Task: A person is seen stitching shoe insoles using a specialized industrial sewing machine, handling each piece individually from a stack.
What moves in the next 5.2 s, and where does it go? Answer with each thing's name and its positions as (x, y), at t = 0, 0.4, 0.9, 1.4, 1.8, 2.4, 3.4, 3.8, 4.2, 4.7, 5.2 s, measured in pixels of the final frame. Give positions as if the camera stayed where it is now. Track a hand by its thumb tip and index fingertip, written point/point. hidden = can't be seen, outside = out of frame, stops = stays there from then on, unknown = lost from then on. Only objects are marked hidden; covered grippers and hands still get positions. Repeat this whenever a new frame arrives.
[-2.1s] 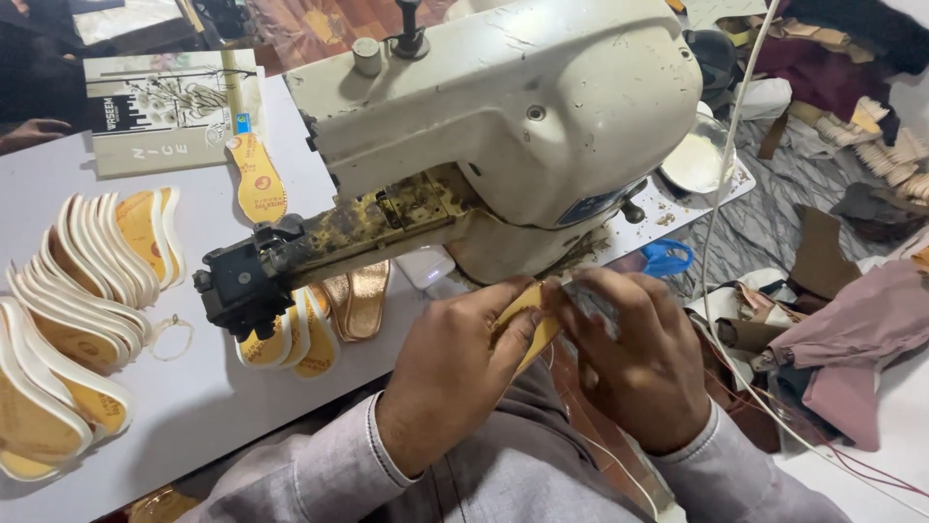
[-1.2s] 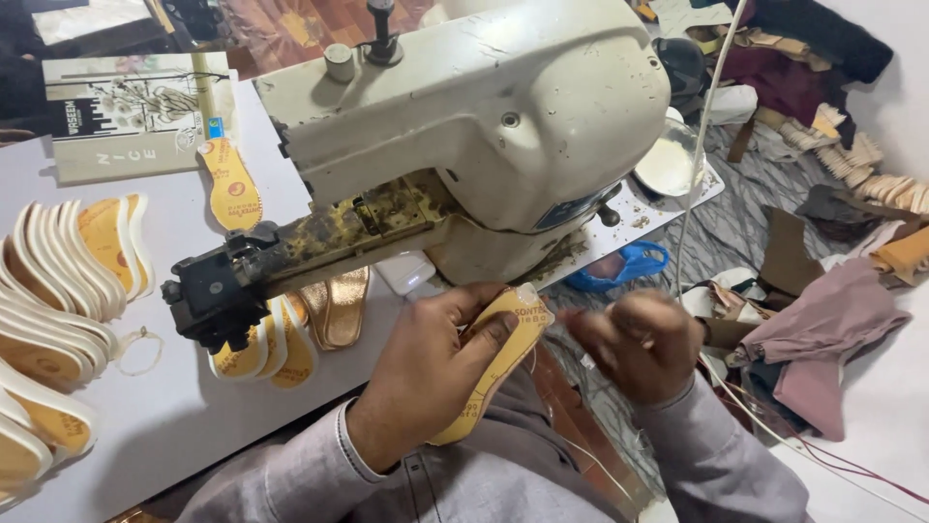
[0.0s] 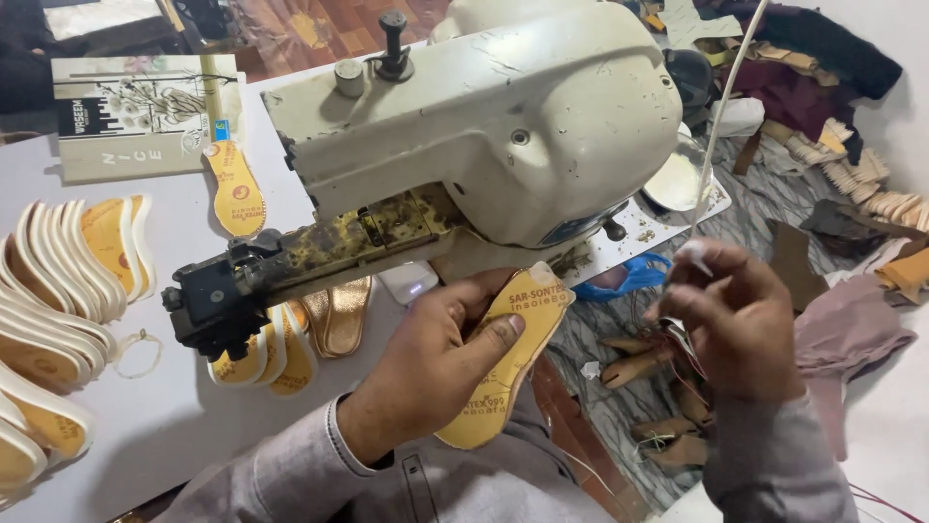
yellow insole with folded gold edge: (505, 353) (499, 389) (465, 380) (416, 380) (227, 402) (181, 196) stops
yellow insole with white rim: (12, 443) (12, 443) (12, 443) (12, 443) (12, 443) (12, 443) outside outside outside (149, 455) (171, 414)
left hand: (524, 321)/(544, 283) (524, 358)/(543, 310) (447, 382)/(457, 313) (374, 389)/(384, 317) (132, 428)/(171, 340) (23, 263)/outside outside outside outside (25, 522)/(100, 447) (127, 463)/(73, 387)
right hand: (671, 293)/(682, 271) (570, 331)/(572, 330) (503, 341)/(536, 356) (443, 330)/(446, 337) (401, 314)/(427, 328) (388, 352)/(380, 349) (189, 488)/(143, 466) outside outside/(182, 489) (229, 406)/(195, 415) (217, 415)/(224, 430)

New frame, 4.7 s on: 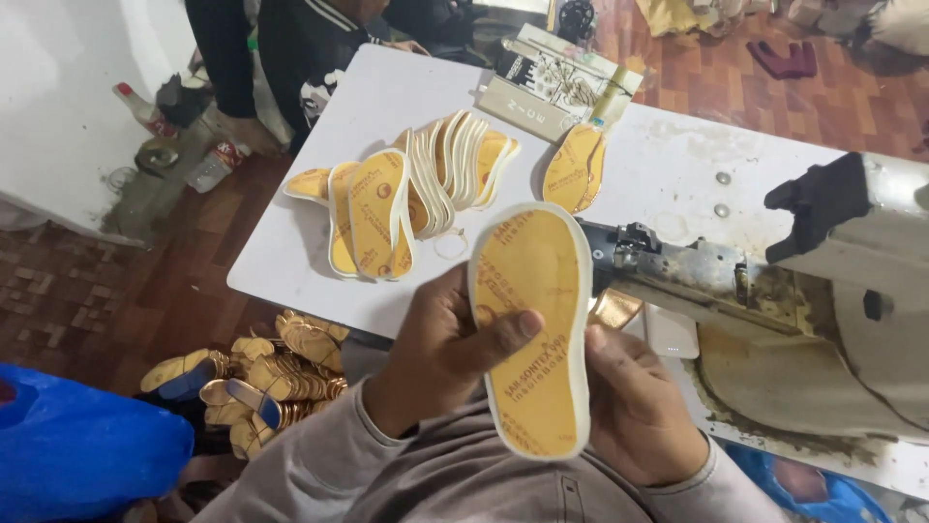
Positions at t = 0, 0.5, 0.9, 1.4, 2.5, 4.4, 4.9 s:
yellow insole with white rim: (531, 328) (566, 314) (589, 239) (599, 251) (595, 196) (592, 263) (566, 212)
left hand: (536, 325)/(546, 306) (585, 333)/(552, 256) (592, 226)/(574, 216) (601, 236)/(589, 225) (599, 191)/(568, 197) (604, 267)/(581, 236) (567, 197)/(540, 206)
right hand: (588, 336)/(541, 321) (595, 339)/(577, 350) (790, 289)/(874, 199) (815, 241)/outside (815, 240)/(903, 123) unknown

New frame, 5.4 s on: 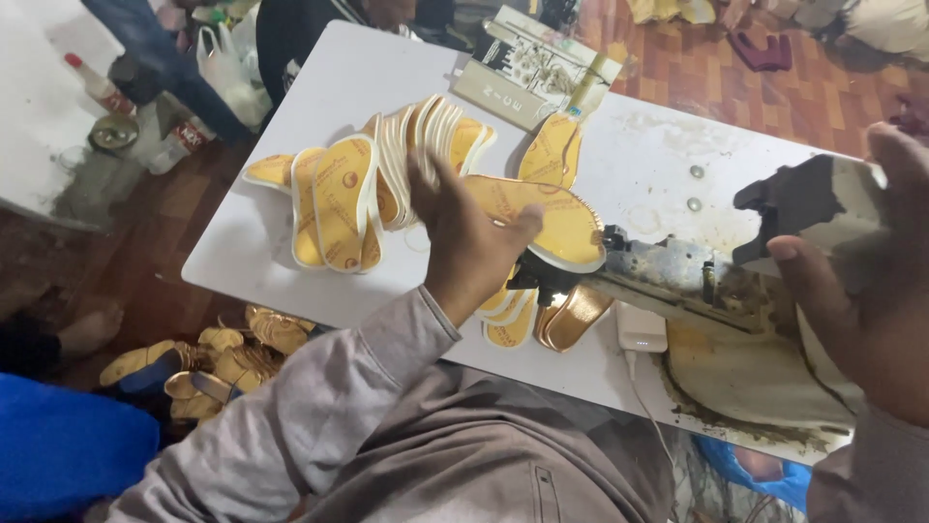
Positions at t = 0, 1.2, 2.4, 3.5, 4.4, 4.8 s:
yellow insole with white rim: (534, 221) (569, 227) (662, 234) stops
yellow insole with white rim: (496, 298) (496, 298) (433, 221) (575, 328) (583, 258) (574, 236)
left hand: (543, 212)/(447, 157) (558, 193)/(541, 179) (452, 258)/(398, 193) (580, 355)/(564, 328) (581, 248)/(526, 244) (582, 228)/(563, 212)

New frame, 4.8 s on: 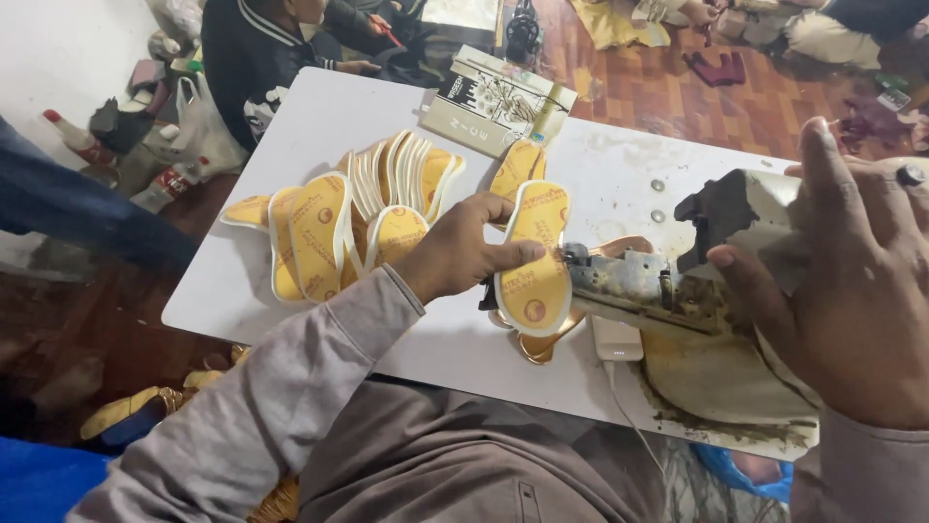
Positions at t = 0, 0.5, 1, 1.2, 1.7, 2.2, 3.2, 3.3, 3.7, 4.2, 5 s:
yellow insole with white rim: (534, 257) (517, 224) (491, 241) (505, 252) (505, 278) (535, 276) (486, 241) (493, 239) (530, 263) (539, 308) (489, 385)
left hand: (540, 249)/(524, 235) (515, 211)/(487, 226) (501, 238)/(427, 226) (525, 240)/(496, 200) (548, 254)/(502, 252) (537, 272)/(498, 242) (505, 248)/(413, 227) (505, 247)/(406, 198) (542, 251)/(537, 247) (547, 294)/(499, 282) (472, 401)/(485, 393)
right hand: (718, 253)/(816, 130) (721, 247)/(810, 138) (726, 250)/(793, 137) (721, 247)/(800, 146) (713, 248)/(791, 147) (715, 247)/(797, 146) (721, 246)/(798, 150) (724, 246)/(800, 150) (714, 247)/(797, 150) (723, 250)/(787, 150) (514, 413)/(509, 421)

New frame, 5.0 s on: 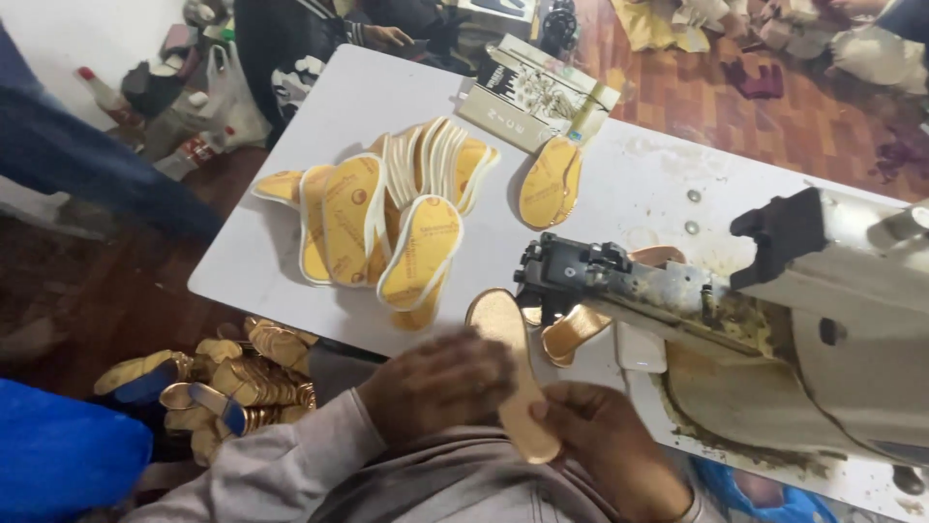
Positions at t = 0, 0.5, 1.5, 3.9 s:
yellow insole with white rim: (512, 375) (555, 338) stops
yellow insole with white rim: (421, 251) (401, 230) (573, 374) (524, 242)
left hand: (495, 389)/(510, 382) (399, 272)/(374, 219) (555, 379)/(558, 359) (537, 237)/(459, 194)
right hand: (534, 405)/(527, 413) (560, 393)/(570, 386) (593, 393)/(543, 372) (802, 263)/(901, 154)

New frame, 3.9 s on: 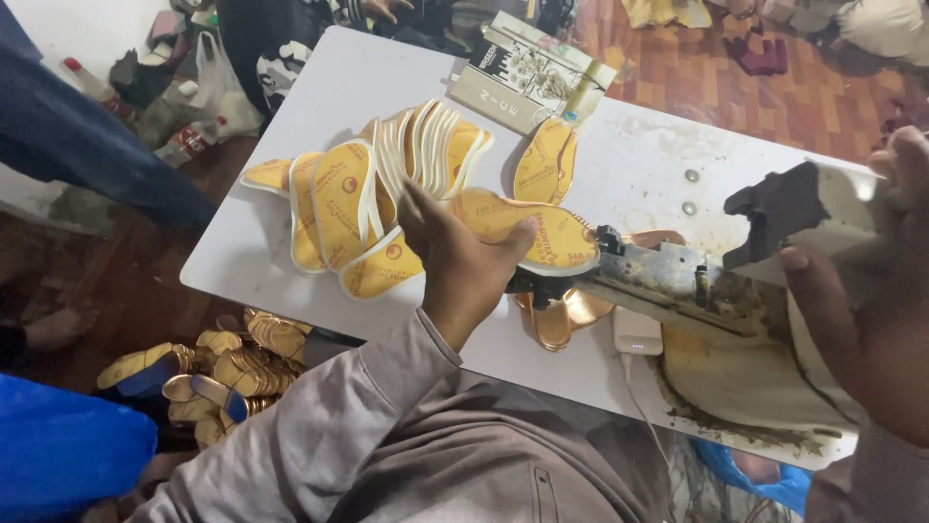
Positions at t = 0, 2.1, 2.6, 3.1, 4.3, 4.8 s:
yellow insole with white rim: (520, 232) (550, 246) (538, 268) (572, 259) outside (866, 488)
left hand: (534, 227)/(454, 185) (558, 233)/(535, 186) (585, 242)/(558, 239) (575, 248)/(550, 221) outside outside
right hand: (804, 249)/(907, 133) (799, 257)/(899, 145) (799, 260)/(905, 147) (801, 256)/(907, 146) outside outside

